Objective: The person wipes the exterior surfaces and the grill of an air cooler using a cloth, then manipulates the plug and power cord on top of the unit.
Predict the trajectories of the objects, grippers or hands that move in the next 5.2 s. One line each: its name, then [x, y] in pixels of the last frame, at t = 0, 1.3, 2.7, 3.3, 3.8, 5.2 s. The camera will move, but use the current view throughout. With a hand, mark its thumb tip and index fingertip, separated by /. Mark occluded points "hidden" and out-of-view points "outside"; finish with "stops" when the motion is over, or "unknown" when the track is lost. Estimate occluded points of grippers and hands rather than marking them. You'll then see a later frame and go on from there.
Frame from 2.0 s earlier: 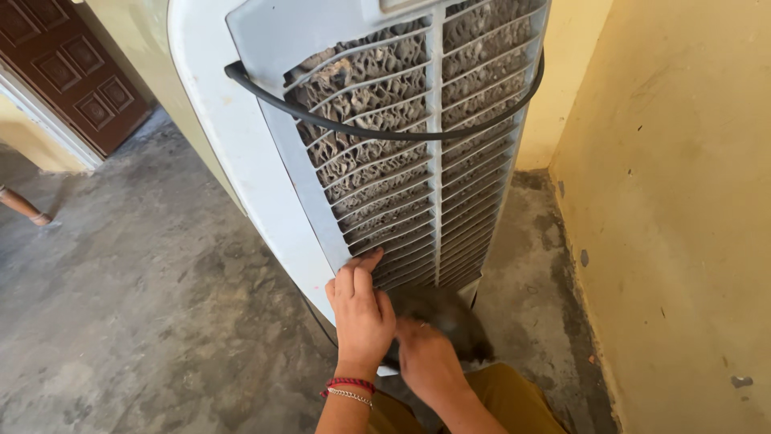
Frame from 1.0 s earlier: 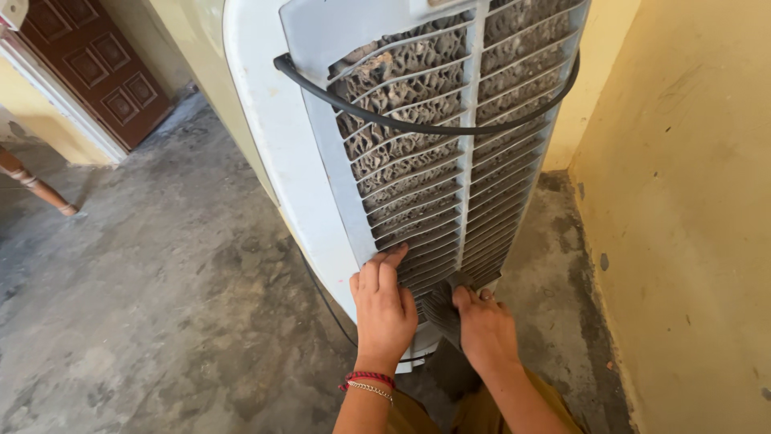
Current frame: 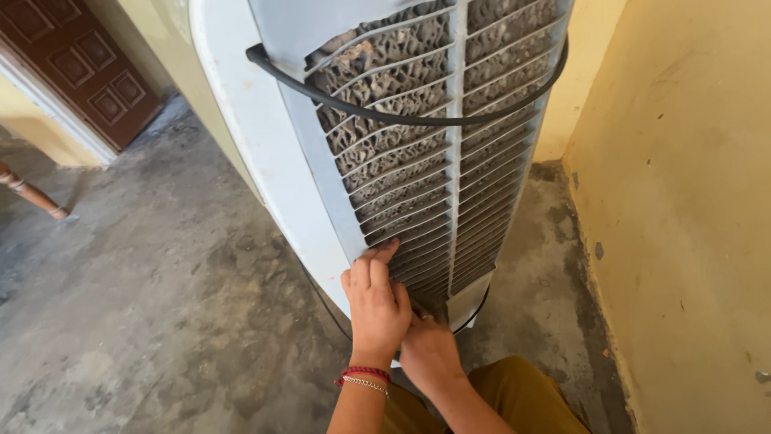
dark grey ribbed cloth: [429, 309] [448, 318] [467, 311] [413, 364] [434, 321] [473, 302]
right hand: [404, 337]/[400, 330] [416, 343]/[413, 345] [442, 330]/[436, 321] [421, 353]/[408, 343] [455, 333]/[447, 324] [498, 313]/[489, 303]

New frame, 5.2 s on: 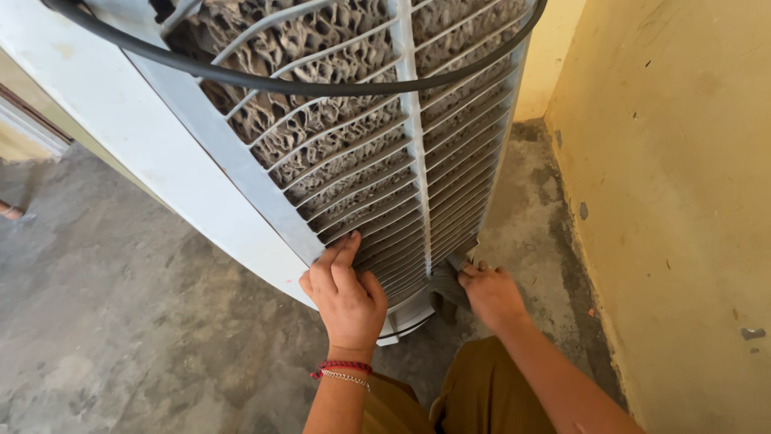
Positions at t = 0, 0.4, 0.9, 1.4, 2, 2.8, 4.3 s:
dark grey ribbed cloth: [449, 285] [463, 271] [441, 295] [449, 288] [463, 274] [455, 285] [451, 287]
right hand: [477, 294]/[467, 283] [487, 278]/[480, 266] [462, 307]/[451, 295] [473, 296]/[464, 289] [484, 280]/[477, 271] [478, 290]/[469, 284] [471, 291]/[463, 287]

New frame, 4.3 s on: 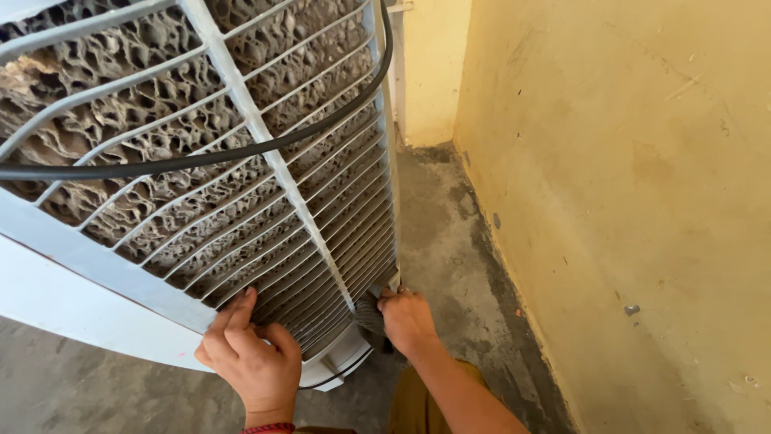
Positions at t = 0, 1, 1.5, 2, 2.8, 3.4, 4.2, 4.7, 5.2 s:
dark grey ribbed cloth: [371, 313] [380, 304] [354, 297] [305, 267] [292, 264] [313, 210] outside hidden [248, 13]
left hand: [258, 327]/[248, 294] [257, 327]/[252, 297] [259, 328]/[249, 295] [262, 328]/[249, 296] [262, 331]/[236, 306] [135, 197]/[104, 118] unknown
right hand: [391, 314]/[383, 311] [394, 316]/[384, 306] [379, 322]/[350, 290] [290, 315]/[278, 265] [260, 306]/[233, 259] [328, 192]/[322, 132] unknown

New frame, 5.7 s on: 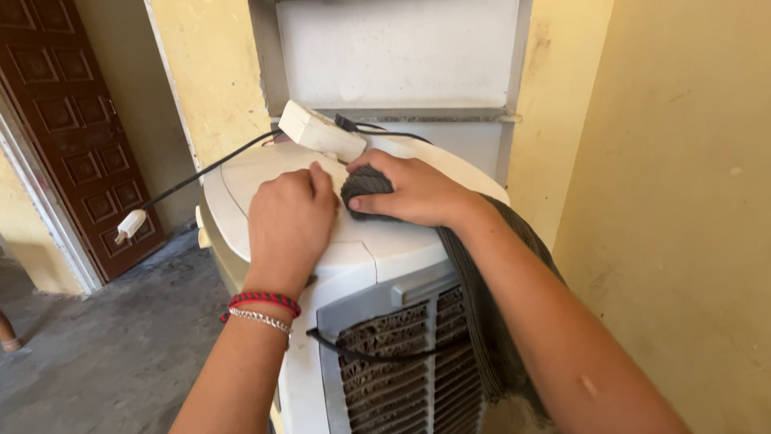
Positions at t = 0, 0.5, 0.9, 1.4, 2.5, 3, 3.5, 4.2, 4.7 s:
dark grey ribbed cloth: [476, 265] [475, 276] [456, 260] [465, 280] [471, 251] [466, 263] [483, 242] [477, 246] [476, 244]
left hand: [320, 170]/[321, 204] [342, 189]/[326, 193] [337, 179]/[329, 198] [350, 160]/[332, 146] [332, 156]/[316, 151] [327, 156]/[328, 174] [341, 171]/[335, 168] [321, 154]/[331, 177] [316, 144]/[306, 147]
right hand: [355, 207]/[355, 168] [360, 178]/[378, 147] [367, 211]/[357, 176] [351, 170]/[365, 148] [335, 167]/[338, 143] [336, 182]/[329, 169] [345, 162]/[362, 140] [333, 176]/[335, 166] [332, 173]/[351, 154]

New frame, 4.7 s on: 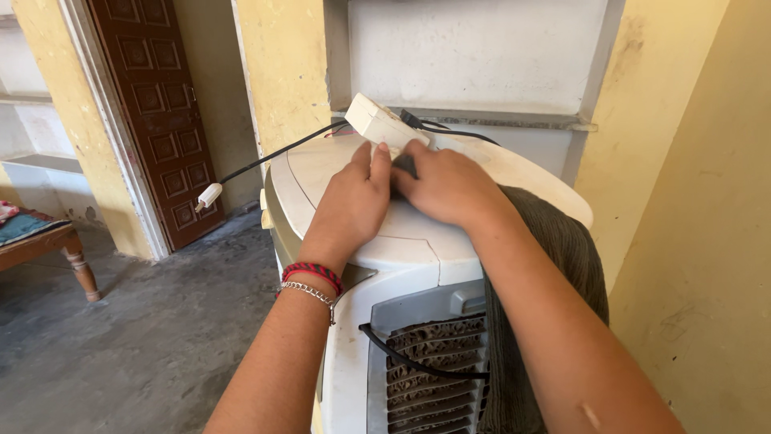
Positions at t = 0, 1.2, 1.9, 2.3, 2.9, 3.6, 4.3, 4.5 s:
dark grey ribbed cloth: [542, 265] [553, 275] [567, 277] [529, 249] [500, 289] [513, 289] [543, 291] [544, 296]
left hand: [382, 142]/[369, 144] [396, 162]/[393, 168] [375, 140]/[335, 124] [344, 128]/[314, 120] [350, 138]/[337, 131] [398, 172]/[371, 162] [393, 177]/[376, 175] [393, 179]/[379, 178]
right hand: [393, 173]/[414, 155] [496, 146]/[531, 140] [481, 162]/[500, 151] [411, 213]/[406, 192] [354, 192]/[350, 177] [423, 165]/[449, 148] [483, 155]/[516, 143] [481, 155]/[514, 144]

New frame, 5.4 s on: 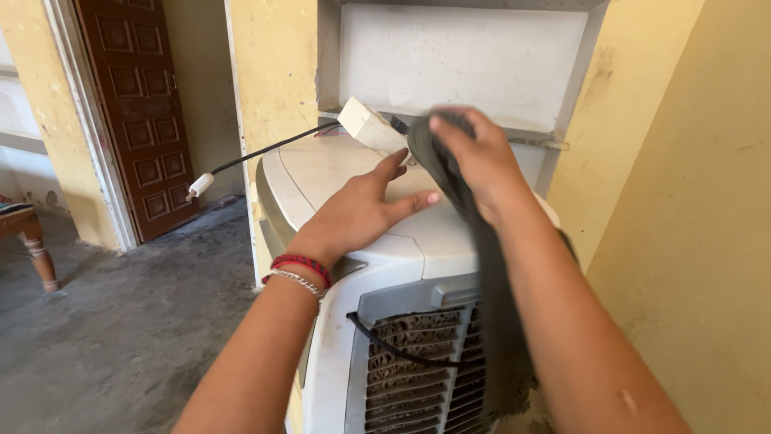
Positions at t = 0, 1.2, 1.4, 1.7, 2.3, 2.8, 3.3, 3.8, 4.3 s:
dark grey ribbed cloth: [488, 253] [388, 274] [387, 274] [374, 270] [376, 271] [373, 271] [329, 249] [330, 264] [359, 281]
left hand: [436, 198]/[401, 150] [442, 222]/[448, 182] [432, 204]/[411, 185] [379, 180]/[354, 185] [387, 201]/[361, 207] [418, 204]/[386, 195] [353, 173]/[340, 163] [355, 184]/[340, 181] [355, 198]/[335, 203]
right hand: [435, 122]/[432, 117] [489, 184]/[504, 192] [486, 192]/[504, 187] [490, 192]/[506, 185] [492, 193]/[506, 186] stops

